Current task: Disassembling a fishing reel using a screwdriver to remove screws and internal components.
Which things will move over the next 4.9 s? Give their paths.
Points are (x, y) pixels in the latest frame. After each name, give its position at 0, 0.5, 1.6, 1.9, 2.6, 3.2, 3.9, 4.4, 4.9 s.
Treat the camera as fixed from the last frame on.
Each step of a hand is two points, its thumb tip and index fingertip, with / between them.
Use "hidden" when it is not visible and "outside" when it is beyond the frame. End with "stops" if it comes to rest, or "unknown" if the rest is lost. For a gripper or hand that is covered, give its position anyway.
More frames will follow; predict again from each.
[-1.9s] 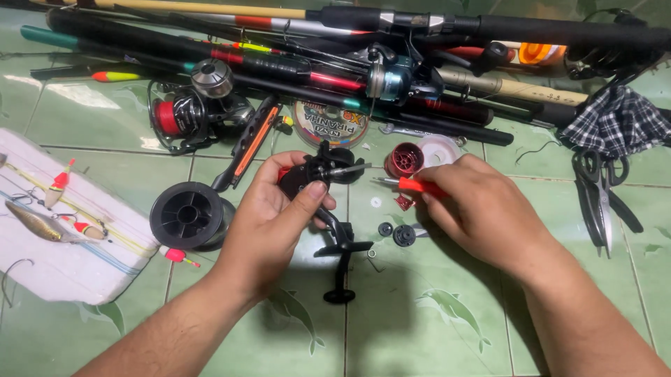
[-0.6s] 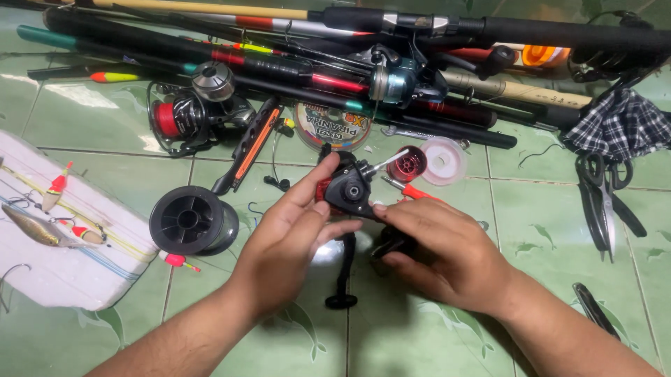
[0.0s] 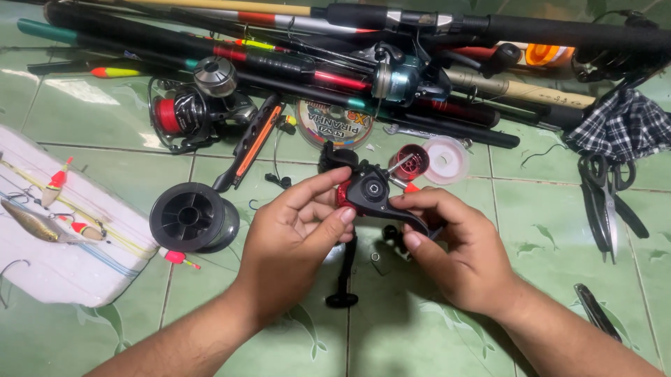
black fishing reel body: (369, 193) (370, 195) (384, 208) (396, 223) (415, 262) (415, 270) (389, 269) (376, 263) (366, 258)
red metallic reel cover: (343, 195) (347, 198) (362, 218) (381, 247) (424, 299) (431, 301) (416, 288) (408, 271) (398, 253)
left hand: (346, 221)/(348, 177) (352, 220)/(351, 190) (362, 242)/(363, 208) (377, 272)/(374, 243) (395, 310)/(407, 293) (399, 309)/(376, 265) (402, 300)/(403, 238) (394, 287)/(392, 248) (384, 277)/(379, 250)
right hand: (411, 241)/(395, 206) (422, 229)/(401, 208) (415, 240)/(406, 220) (405, 252)/(399, 231) (403, 318)/(402, 241) (427, 319)/(395, 255) (419, 314)/(379, 256) (405, 293)/(386, 260) (414, 277)/(424, 234)

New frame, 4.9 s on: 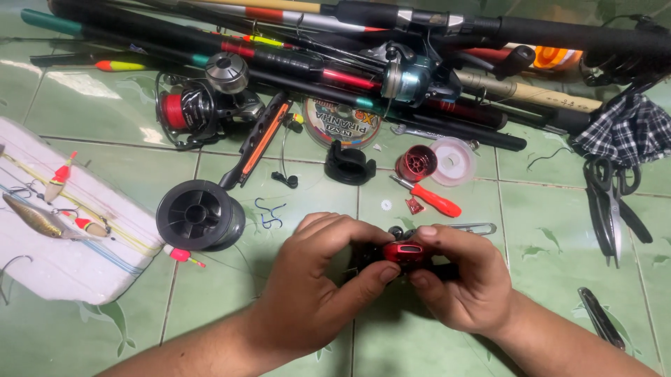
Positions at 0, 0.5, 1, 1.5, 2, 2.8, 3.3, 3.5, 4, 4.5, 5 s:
black fishing reel body: (372, 257) (373, 259) (377, 261) (383, 273) (385, 262) (385, 266) (387, 270) (387, 271) (389, 269) (387, 268) (376, 270)
left hand: (391, 276)/(387, 249) (392, 277)/(386, 253) (392, 282)/(386, 256) (383, 276)/(386, 271) (390, 284)/(386, 258) (402, 292)/(382, 251) (401, 296)/(378, 254) (400, 296)/(380, 256) (399, 299)/(394, 260) (403, 299)/(394, 253) (395, 287)/(384, 253)
right hand: (419, 276)/(431, 233) (410, 264)/(400, 238) (418, 277)/(410, 248) (425, 291)/(406, 243) (426, 279)/(421, 241) (419, 282)/(425, 239) (418, 284)/(419, 245) (419, 285)/(421, 246) (460, 289)/(415, 238) (433, 270)/(414, 246) (423, 271)/(427, 258)

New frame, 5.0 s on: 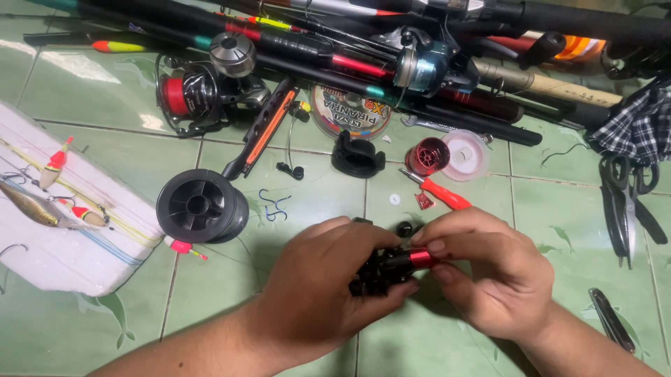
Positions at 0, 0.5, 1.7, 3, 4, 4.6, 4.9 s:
black fishing reel body: (386, 268) (390, 274) (396, 281) (397, 289) (398, 287) (400, 281) (400, 272)
red metallic reel cover: (423, 258) (424, 260) (424, 268) (427, 279) (425, 275) (425, 270) (422, 260)
left hand: (407, 286)/(396, 251) (413, 292)/(402, 250) (417, 288)/(411, 252) (407, 325)/(414, 286) (414, 319)/(405, 276) (412, 317)/(412, 279) (409, 309)/(419, 269)
right hand: (434, 270)/(439, 256) (429, 286)/(437, 260) (424, 290)/(445, 269) (439, 292)/(438, 278) (437, 292)/(427, 270) (441, 287)/(422, 266) (440, 285)/(414, 250)

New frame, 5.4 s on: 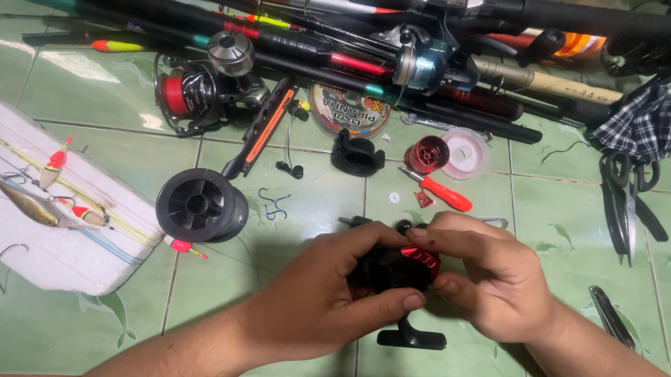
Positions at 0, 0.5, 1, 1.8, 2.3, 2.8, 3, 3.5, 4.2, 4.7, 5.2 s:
black fishing reel body: (396, 269) (397, 271) (388, 265) (388, 261) (387, 262) (387, 262) (386, 258) (385, 264) (381, 257) (351, 204) (347, 187)
red metallic reel cover: (420, 258) (422, 258) (437, 254) (471, 233) (479, 232) (481, 223) (480, 222) (462, 239) (452, 219) (435, 194) (408, 194)
left hand: (408, 306)/(419, 267) (411, 306)/(416, 266) (408, 298)/(401, 252) (408, 292)/(400, 254) (409, 293)/(401, 258) (408, 292)/(402, 256) (408, 288)/(401, 252) (406, 290)/(398, 252) (402, 286)/(393, 248) (358, 222)/(362, 201) (334, 198)/(353, 189)
right hand: (433, 283)/(413, 244) (435, 288)/(420, 227) (448, 269)/(437, 240) (482, 230)/(466, 215) (467, 234)/(465, 222) (474, 228)/(479, 211) (474, 226)/(476, 210) (460, 244)/(460, 223) (461, 214)/(438, 213) (453, 197)/(436, 178) (457, 185)/(447, 175)

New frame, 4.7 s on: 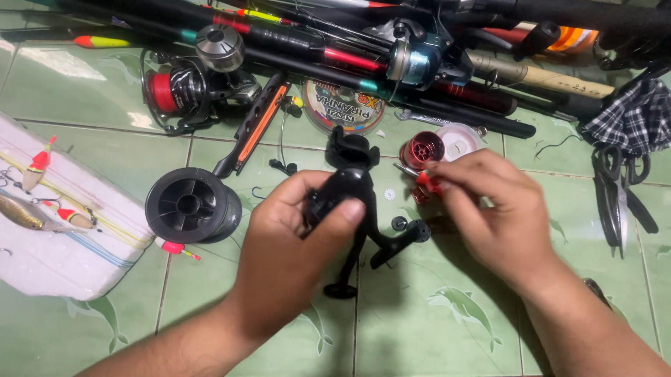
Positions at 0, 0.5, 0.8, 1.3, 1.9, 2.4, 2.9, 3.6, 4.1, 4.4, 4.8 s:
black fishing reel body: (344, 196) (339, 179) (336, 167) (350, 180) (330, 170) (329, 168) (330, 170) (339, 194) (342, 198) (345, 199) (345, 203)
red metallic reel cover: (428, 185) (403, 185) stops
small dark shaft bushing: hidden hidden hidden (346, 264) hidden hidden hidden (400, 247) (424, 218) (432, 214) (427, 219)
left hand: (351, 214)/(355, 193) (326, 190)/(345, 181) (319, 177)/(350, 173) (332, 190)/(363, 184) (325, 187)/(344, 175) (325, 186)/(344, 174) (326, 184)/(345, 175) (343, 193)/(358, 184) (345, 196)/(353, 187) (352, 204)/(356, 183) (356, 208)/(357, 186)
right hand: (446, 189)/(429, 169) (449, 177)/(440, 166) (474, 186)/(465, 175) (435, 226)/(439, 207) outside/(443, 352) outside/(465, 348) outside/(465, 369) (406, 260)/(406, 244) (421, 233)/(429, 211) (424, 230)/(437, 207) (423, 233)/(435, 214)

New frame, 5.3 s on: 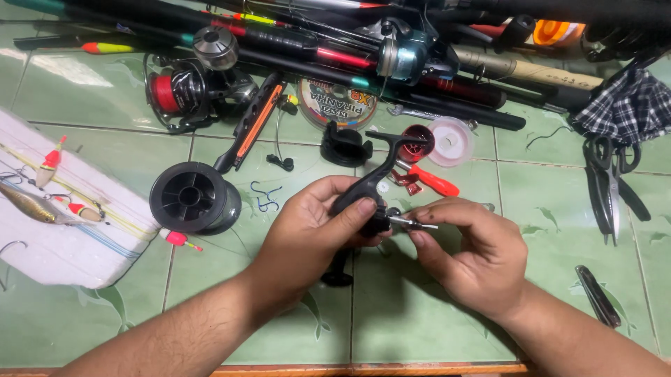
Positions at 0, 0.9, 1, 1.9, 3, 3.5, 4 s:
small dark shaft bushing: (415, 224) (401, 230) (401, 231) (397, 229) hidden hidden hidden
left hand: (365, 209)/(376, 193) (372, 220)/(385, 199) (374, 221)/(384, 198) (373, 220)/(388, 192) (363, 218)/(382, 192) (359, 218)/(381, 189) (354, 217)/(382, 192)
right hand: (415, 239)/(427, 217) (404, 243)/(409, 227) (405, 244)/(412, 228) (400, 243)/(405, 223) (390, 269)/(398, 225) stops

